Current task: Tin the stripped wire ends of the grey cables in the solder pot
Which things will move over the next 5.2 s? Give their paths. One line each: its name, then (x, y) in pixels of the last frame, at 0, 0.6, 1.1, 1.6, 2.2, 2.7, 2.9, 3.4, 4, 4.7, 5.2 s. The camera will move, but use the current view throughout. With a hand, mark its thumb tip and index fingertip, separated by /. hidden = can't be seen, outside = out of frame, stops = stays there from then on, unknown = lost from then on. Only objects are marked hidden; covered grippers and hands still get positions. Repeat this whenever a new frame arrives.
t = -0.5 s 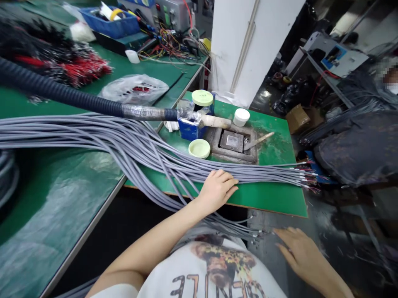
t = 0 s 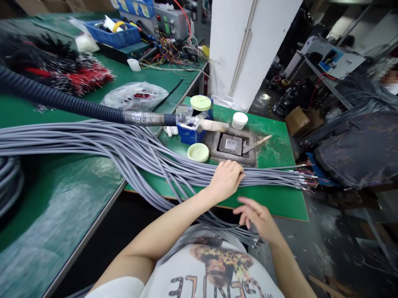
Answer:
grey cable with stripped ends: hidden (231, 201) (233, 200) (234, 197) (231, 196) (228, 196) (234, 207) (237, 219) (242, 200) (245, 183) (260, 175)
left hand: (244, 175)/(241, 174) (221, 193)/(225, 187) (227, 192)/(227, 193) (218, 181)/(217, 181) (215, 178)/(217, 176) (217, 176)/(215, 180) (222, 185)/(222, 183) (217, 181)/(216, 185) (212, 185)/(214, 183) (209, 185)/(211, 183) (208, 186)/(211, 184)
right hand: (249, 208)/(241, 199) (240, 215)/(230, 206) (232, 202)/(229, 211) (233, 198)/(226, 204) (230, 199)/(224, 205) (226, 198)/(221, 198) (227, 189)/(220, 183) (223, 183)/(220, 183) (210, 154)/(212, 159) (205, 146)/(206, 148) (235, 138)/(238, 140)

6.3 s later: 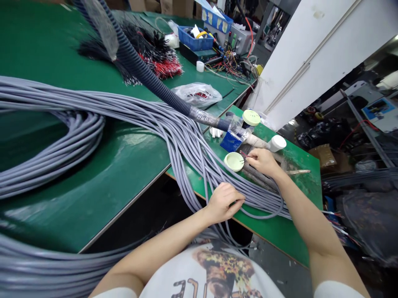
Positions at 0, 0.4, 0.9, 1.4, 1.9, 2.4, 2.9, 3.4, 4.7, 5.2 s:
grey cable with stripped ends: (280, 209) (274, 207) (288, 206) (286, 206) (290, 215) (284, 237) (277, 242) (267, 244) (301, 234) (289, 175)
left hand: (242, 201)/(245, 200) (242, 202)/(245, 200) (242, 202)/(245, 200) (241, 201)/(245, 200) (243, 199)/(245, 196) (253, 185)/(254, 183) (259, 194)/(258, 183) (261, 209)/(262, 211) (235, 184)/(241, 181) (220, 183)/(224, 176)
right hand: (249, 158)/(249, 162) (241, 159)/(240, 161) (267, 161)/(267, 163) (270, 164)/(270, 167) (269, 168)/(271, 175) (260, 191)/(256, 189) (269, 201)/(268, 181) (257, 196)/(257, 193) (265, 184)/(260, 177) (248, 147)/(245, 151)

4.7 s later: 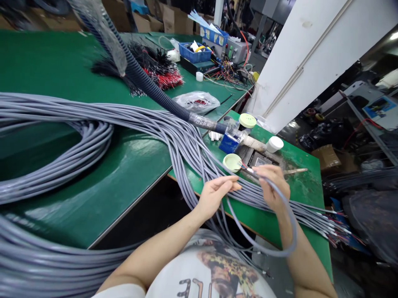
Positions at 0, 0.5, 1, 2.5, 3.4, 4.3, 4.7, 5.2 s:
grey cable with stripped ends: (293, 225) (283, 172) (277, 169) (294, 176) (263, 243) (264, 243) (264, 243) (260, 251)
left hand: (231, 181)/(237, 179) (218, 182)/(222, 175) (218, 182)/(222, 177) (218, 183)/(222, 178) (253, 204)/(257, 210) (251, 203)/(253, 213) (250, 203)/(251, 213) (260, 207)/(256, 220)
right hand: (259, 180)/(254, 173) (243, 148)/(241, 151) (238, 148)/(238, 153) (272, 154)/(270, 157) (258, 230)/(255, 227) (257, 231)/(256, 224) (256, 232)/(254, 225) (260, 247)/(255, 240)

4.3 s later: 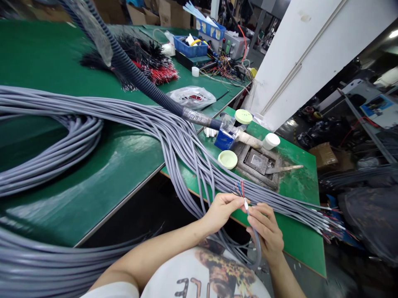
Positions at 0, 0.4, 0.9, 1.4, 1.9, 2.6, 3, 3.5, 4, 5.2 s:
grey cable with stripped ends: (257, 240) (256, 240) (252, 248) hidden hidden hidden hidden hidden hidden hidden
grey cable with stripped ends: hidden hidden hidden hidden (280, 223) (262, 227) (268, 237) (263, 241) (262, 244) (263, 237)
left hand: (245, 200)/(246, 210) (244, 199)/(244, 210) (253, 203)/(250, 217) (257, 207)/(257, 203) (258, 218)/(259, 217) (265, 209)/(261, 210) (266, 203)/(264, 200) (260, 202)/(256, 206) (259, 204)/(254, 204) (257, 199)/(253, 197)
right hand: (250, 228)/(248, 220) (249, 229)/(247, 222) (253, 243)/(247, 237) (297, 281)/(290, 266) (322, 231)/(314, 221) (261, 230)/(254, 231) (264, 221)/(256, 224) (258, 224)/(250, 231) (255, 223)/(248, 232) (257, 204)/(256, 193)

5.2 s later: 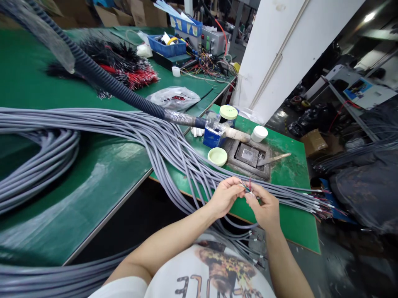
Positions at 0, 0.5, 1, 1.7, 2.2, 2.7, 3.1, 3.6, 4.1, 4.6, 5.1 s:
grey cable with stripped ends: (255, 225) (253, 225) (255, 219) (250, 195) (251, 194) (273, 191) (273, 191) (273, 191) (252, 191) (252, 192) (272, 192)
left hand: (246, 190)/(243, 189) (247, 189)/(245, 190) (240, 183)/(240, 178) (223, 187)/(229, 183) stops
right hand: (247, 195)/(246, 184) (250, 193)/(245, 189) (248, 176)/(247, 180) (220, 151)/(224, 154) (220, 151)/(224, 153) (254, 152)/(257, 157) (254, 152)/(257, 156) (252, 152)/(256, 157) (221, 149)/(225, 153) (220, 150)/(225, 153) (251, 151)/(255, 156)

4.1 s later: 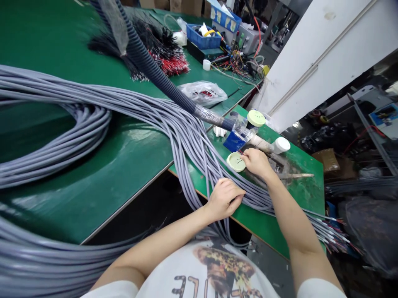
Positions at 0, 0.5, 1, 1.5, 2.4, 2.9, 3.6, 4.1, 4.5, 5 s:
grey cable with stripped ends: (269, 208) (268, 208) (286, 211) (283, 209) (286, 238) (281, 241) (278, 240) (278, 229) (275, 235) (285, 239)
left hand: (241, 197)/(247, 194) (241, 196)/(246, 194) (241, 197)/(246, 195) (241, 196)/(246, 194) (262, 188)/(260, 184) (261, 185)/(267, 192) (272, 202)/(277, 199) (263, 199)/(266, 197) (263, 198)/(265, 196) (253, 189)/(258, 190)
right hand: (242, 156)/(245, 160) (241, 157)/(244, 160) (270, 164)/(272, 168) (270, 163)/(272, 168) (264, 184)/(269, 196) (267, 208)/(265, 219) (269, 184)/(267, 186) (285, 182)/(279, 183) (267, 187)/(264, 191) (276, 198)/(270, 191)

